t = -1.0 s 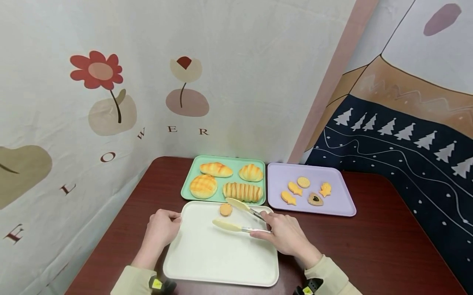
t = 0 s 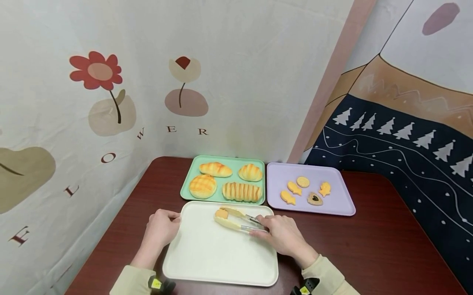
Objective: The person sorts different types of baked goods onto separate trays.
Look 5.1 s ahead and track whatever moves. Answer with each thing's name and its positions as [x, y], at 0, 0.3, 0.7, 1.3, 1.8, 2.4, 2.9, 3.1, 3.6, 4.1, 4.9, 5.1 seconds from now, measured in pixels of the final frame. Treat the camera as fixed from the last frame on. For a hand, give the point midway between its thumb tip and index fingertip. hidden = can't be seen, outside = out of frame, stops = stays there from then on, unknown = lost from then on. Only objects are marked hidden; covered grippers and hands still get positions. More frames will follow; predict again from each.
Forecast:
metal tongs with yellow tips: [245, 222] [246, 222] [246, 220] [253, 210] [265, 202] [280, 197] [292, 196] [300, 197] [316, 202] [333, 205] [351, 213] [353, 214]
round orange-brown biscuit: [222, 214] [222, 214] [223, 211] [231, 200] [242, 191] [257, 184] [270, 182] [277, 181] [294, 185] [310, 187] [330, 192] [332, 194]
right hand: [248, 231] [248, 232] [251, 231] [257, 217] [269, 209] [282, 203] [295, 202] [302, 203] [319, 209] [336, 213] [354, 221] [357, 222]

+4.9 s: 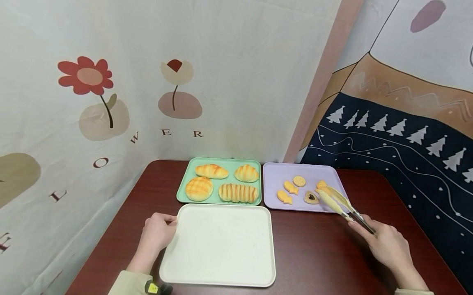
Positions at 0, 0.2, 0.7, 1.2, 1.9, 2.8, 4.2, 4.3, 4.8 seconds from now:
metal tongs with yellow tips: [347, 211] [349, 212] [353, 215] [354, 215] [355, 216] [346, 217] [321, 245] stops
round orange-brown biscuit: [325, 191] [327, 192] [333, 196] stops
right hand: [350, 219] [353, 220] [358, 220] [359, 221] [360, 222] [349, 224] [322, 252] stops

